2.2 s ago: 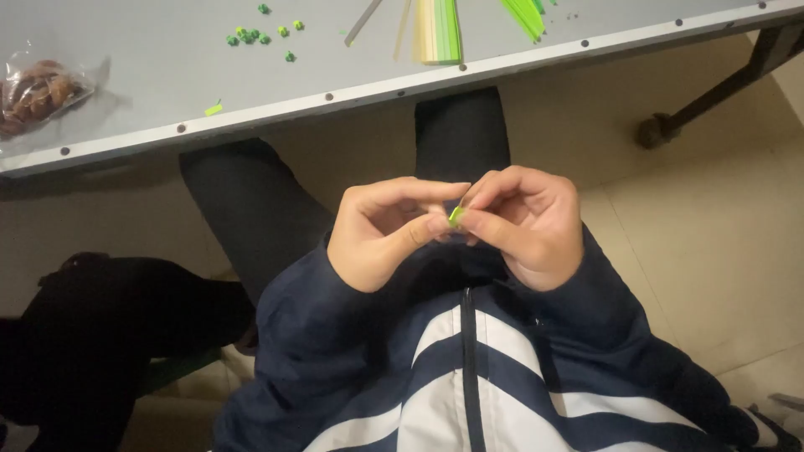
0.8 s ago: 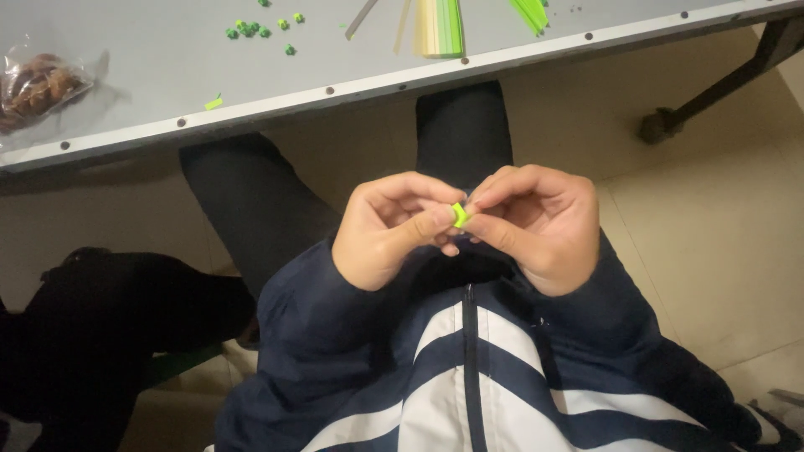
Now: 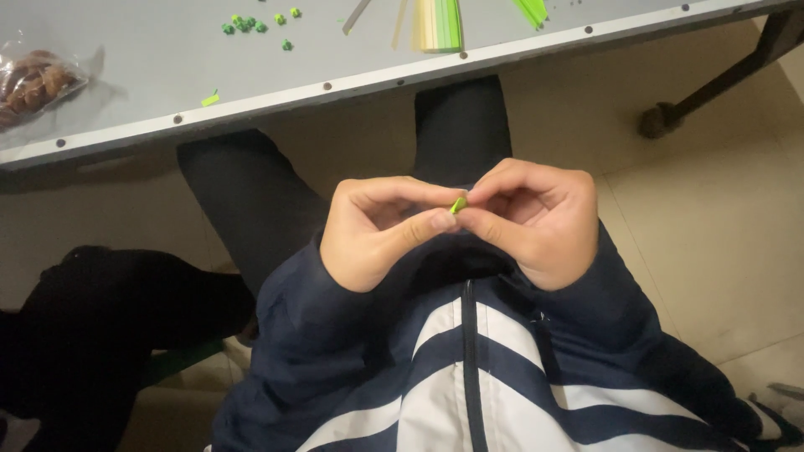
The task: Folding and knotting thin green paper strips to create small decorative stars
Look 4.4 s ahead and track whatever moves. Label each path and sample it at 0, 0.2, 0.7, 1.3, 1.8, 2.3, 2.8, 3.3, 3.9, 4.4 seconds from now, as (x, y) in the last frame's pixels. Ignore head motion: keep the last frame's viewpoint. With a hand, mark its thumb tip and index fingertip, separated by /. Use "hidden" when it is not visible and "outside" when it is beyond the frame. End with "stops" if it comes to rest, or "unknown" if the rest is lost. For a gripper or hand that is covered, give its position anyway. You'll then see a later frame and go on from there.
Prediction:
left hand: (455, 218)/(460, 192) (456, 206)/(454, 193) (447, 201)/(450, 200) (450, 202)/(455, 197) (455, 203)/(462, 199) (463, 218)/(467, 196) (461, 207)/(466, 193) (463, 216)/(468, 196) (447, 193)/(452, 186) (448, 190)/(450, 177)
right hand: (450, 214)/(464, 203) (450, 214)/(462, 205) (455, 208)/(461, 196) (463, 207)/(470, 198) (458, 214)/(471, 201) (461, 200)/(474, 188) (461, 200)/(470, 191) (464, 222)/(475, 200) (456, 199)/(466, 189) (460, 200)/(469, 191)

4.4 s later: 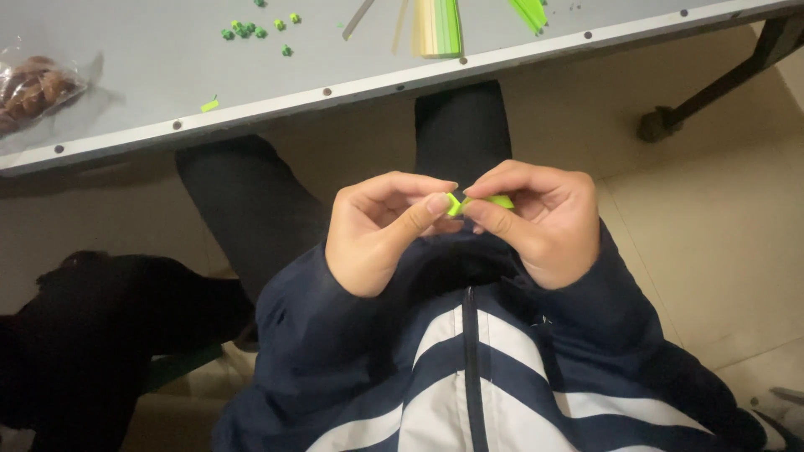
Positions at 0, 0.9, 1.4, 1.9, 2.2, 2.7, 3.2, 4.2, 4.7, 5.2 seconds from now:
lime green folded paper star strip: (454, 205) (451, 212) (456, 213) (445, 208) (447, 214) (447, 217) (452, 219) (454, 215) (450, 226) (460, 212)
left hand: (450, 196)/(451, 183) (450, 210)/(457, 196) (445, 212)/(461, 202) (443, 196)/(448, 191) (446, 198)/(454, 198) (440, 204)/(447, 205) (452, 203)/(463, 201) (449, 224)/(453, 199) (447, 232)/(450, 208) (452, 210)/(456, 191)
right hand: (462, 207)/(470, 197) (457, 213)/(465, 211) (454, 221)/(470, 215) (450, 211)/(461, 202) (452, 219)/(461, 212) (459, 213)/(465, 212) (453, 217)/(468, 213) (459, 210)/(465, 216) (457, 222)/(460, 227) (455, 217)/(462, 219)

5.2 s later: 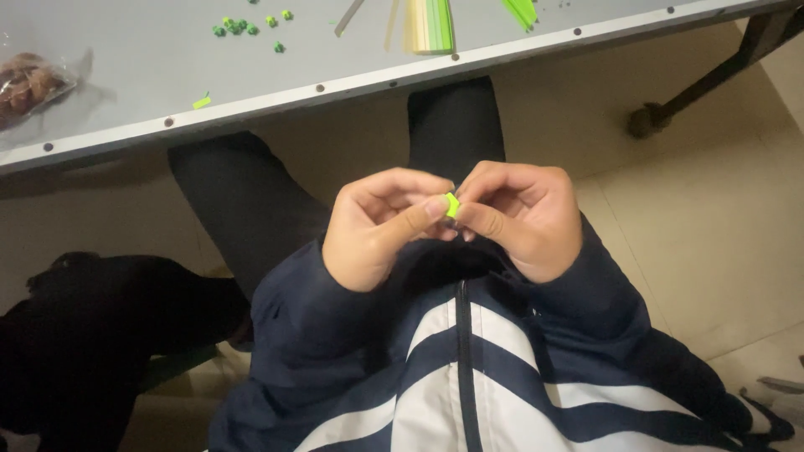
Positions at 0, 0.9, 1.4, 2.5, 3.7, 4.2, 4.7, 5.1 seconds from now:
lime green folded paper star strip: (452, 205) (436, 203) (443, 207) (444, 200) (445, 196) (450, 188) stops
left hand: (445, 203)/(449, 184) (437, 196)/(436, 195) (436, 197)/(445, 189) (444, 193)/(450, 184) (435, 196)/(444, 172) (440, 192)/(447, 168) (437, 186)/(439, 163) (451, 199)/(448, 174)
right hand: (448, 210)/(455, 212) (444, 202)/(449, 198) (445, 209)/(453, 206) (454, 198)/(457, 192) (446, 201)/(463, 193) (452, 189)/(464, 188) (449, 196)/(456, 187) (462, 195)/(455, 196)

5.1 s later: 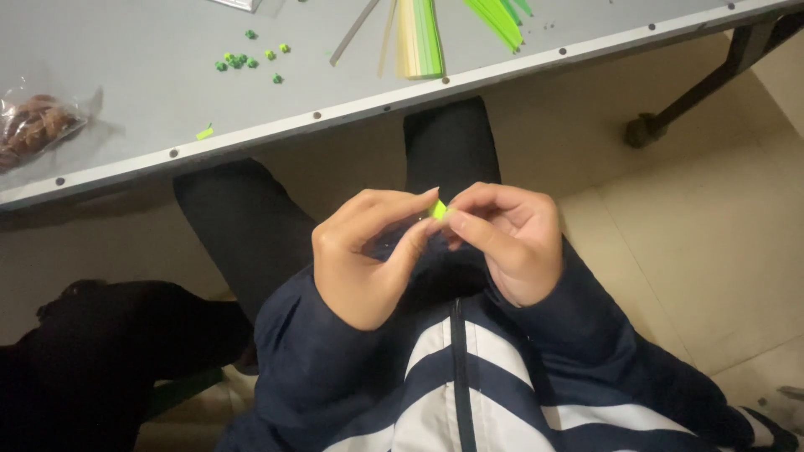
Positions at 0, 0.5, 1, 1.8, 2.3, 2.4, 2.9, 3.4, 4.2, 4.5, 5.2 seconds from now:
lime green folded paper star strip: (438, 210) (438, 223) (433, 232) (441, 218) (441, 212) (441, 213) (447, 214) (447, 213) (439, 212) (444, 217) (445, 235)
left hand: (439, 221)/(434, 198) (443, 232)/(439, 212) (431, 222)/(433, 215) (442, 218)/(440, 208) (439, 210)/(437, 201) (442, 213)/(438, 203) (447, 219)/(442, 212) (443, 215)/(442, 210) (430, 217)/(434, 220) (434, 223)/(438, 224) (437, 247)/(437, 221)
right hand: (451, 217)/(445, 217) (446, 226)/(448, 229) (452, 243)/(452, 215) (448, 224)/(457, 224) (462, 217)/(458, 220) (462, 215)/(460, 218) (455, 208)/(464, 211) (454, 206)/(463, 213) (443, 218)/(447, 204) (452, 215)/(456, 212) (450, 235)/(458, 227)

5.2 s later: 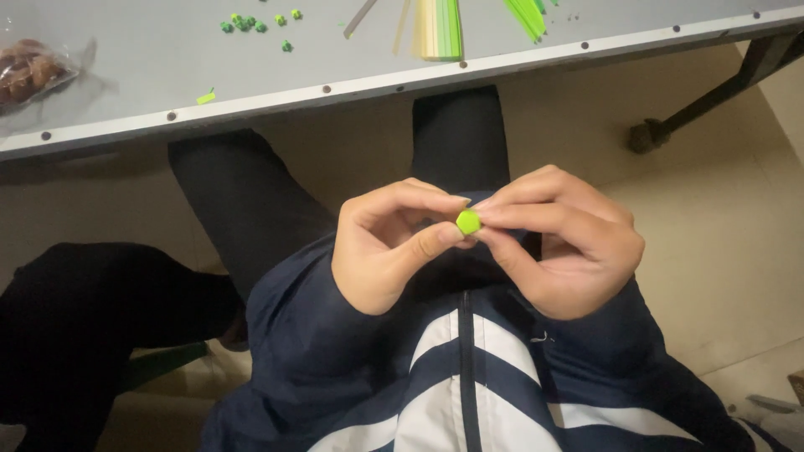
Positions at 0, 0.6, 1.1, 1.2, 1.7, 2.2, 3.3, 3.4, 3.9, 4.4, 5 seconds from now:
lime green folded paper star strip: (467, 222) (467, 227) (464, 236) (467, 244) (469, 249) (474, 245) (460, 251) (461, 253) (464, 246) stops
left hand: (459, 234)/(460, 207) (472, 241)/(465, 211) (467, 245)/(469, 219) (466, 252)/(471, 228) (466, 256)/(475, 233) (466, 252)/(465, 241) (448, 249)/(446, 250) (447, 250)/(444, 256) (448, 238)/(446, 247) stops
right hand: (472, 223)/(483, 214) (473, 227)/(476, 225) (471, 238)/(476, 234) (468, 250)/(481, 237) (480, 252)/(481, 252) (474, 246)/(483, 228) (455, 259)/(457, 237) (454, 265)/(455, 237) (483, 234)/(470, 231) (484, 243)/(481, 239) (480, 248)/(474, 242)

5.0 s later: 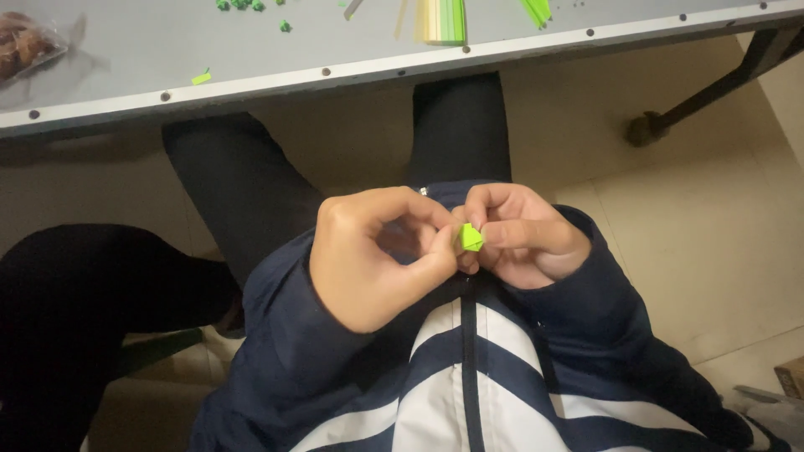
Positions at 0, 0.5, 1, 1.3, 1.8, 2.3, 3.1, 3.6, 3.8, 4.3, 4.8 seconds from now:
lime green folded paper star strip: (471, 237) (462, 213) (473, 198) (476, 189) (473, 194) (469, 200) (473, 200) (473, 194) (477, 192) (467, 201) (461, 201)
left hand: (455, 230)/(454, 238) (451, 206)/(450, 216) (461, 195)/(463, 203) (464, 194)/(468, 194) (460, 197)/(464, 199) (452, 195)/(453, 203) (460, 197)/(461, 201) (463, 191)/(459, 199) (468, 191)/(470, 199) (467, 198)/(460, 196) (455, 197)/(452, 200)
right hand: (485, 238)/(478, 233) (474, 235)/(472, 200) (466, 193)/(484, 184) (470, 193)/(484, 181) (466, 195)/(480, 178) (461, 199)/(473, 188) (463, 196)/(476, 187) (469, 206)/(478, 182) (475, 196)/(477, 190) (471, 203)/(473, 195) (463, 204)/(473, 203)

